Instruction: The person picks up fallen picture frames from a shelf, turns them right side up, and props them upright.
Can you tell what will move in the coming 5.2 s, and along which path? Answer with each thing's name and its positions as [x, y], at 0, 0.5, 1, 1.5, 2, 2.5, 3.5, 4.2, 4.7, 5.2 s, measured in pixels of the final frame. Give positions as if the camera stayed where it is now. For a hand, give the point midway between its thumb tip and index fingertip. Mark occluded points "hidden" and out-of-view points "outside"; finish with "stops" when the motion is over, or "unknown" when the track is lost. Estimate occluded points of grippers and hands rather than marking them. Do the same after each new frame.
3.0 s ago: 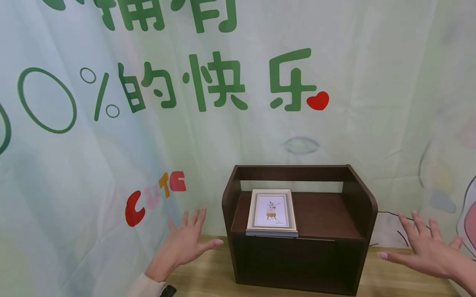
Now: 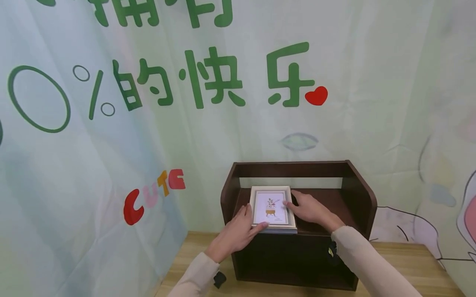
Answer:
cream picture frame with plant print: [271, 209] [271, 208] [271, 203] [275, 200] [275, 193] [273, 190] [272, 192] [274, 192] stops
left hand: [249, 212] [253, 213] [255, 210] [246, 200] [246, 196] [244, 196] [242, 201] [244, 194] [248, 188] [253, 186]
right hand: [277, 196] [276, 197] [282, 193] [286, 187] [286, 178] [284, 177] [285, 201] [286, 204] [282, 211] [273, 215]

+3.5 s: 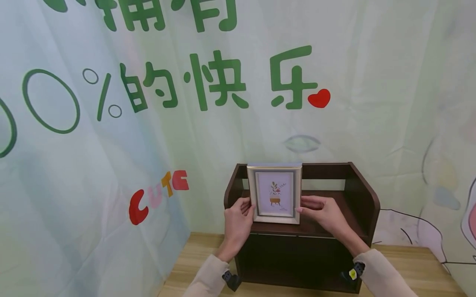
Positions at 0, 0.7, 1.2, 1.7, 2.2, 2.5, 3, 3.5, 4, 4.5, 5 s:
left hand: [246, 201] [247, 195] [251, 189] [256, 187] [261, 186] [265, 185] [266, 184] [259, 172] [267, 176] [275, 180] [277, 179]
right hand: [288, 202] [289, 205] [285, 212] [276, 216] [271, 218] [270, 218] [271, 217] [271, 218] [271, 217] [272, 215] [277, 197]

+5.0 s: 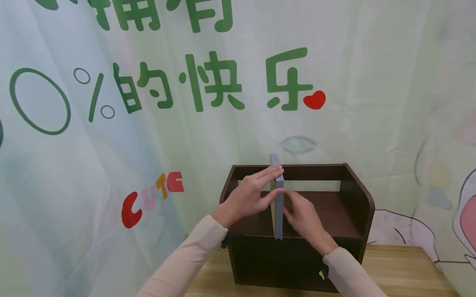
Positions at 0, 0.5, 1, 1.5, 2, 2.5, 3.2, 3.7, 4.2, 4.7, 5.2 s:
cream picture frame with plant print: [277, 196] [285, 195] [292, 197] [294, 197] [293, 196] [293, 195] [294, 196] [292, 196] [291, 195] [285, 195] [280, 196]
left hand: [273, 181] [288, 179] [301, 183] [304, 183] [289, 167] [273, 175] [274, 179] [269, 182] [262, 185] [255, 188] [249, 194]
right hand: [273, 199] [289, 197] [293, 201] [295, 204] [296, 204] [289, 209] [284, 206] [289, 206] [295, 202] [297, 195] [293, 191]

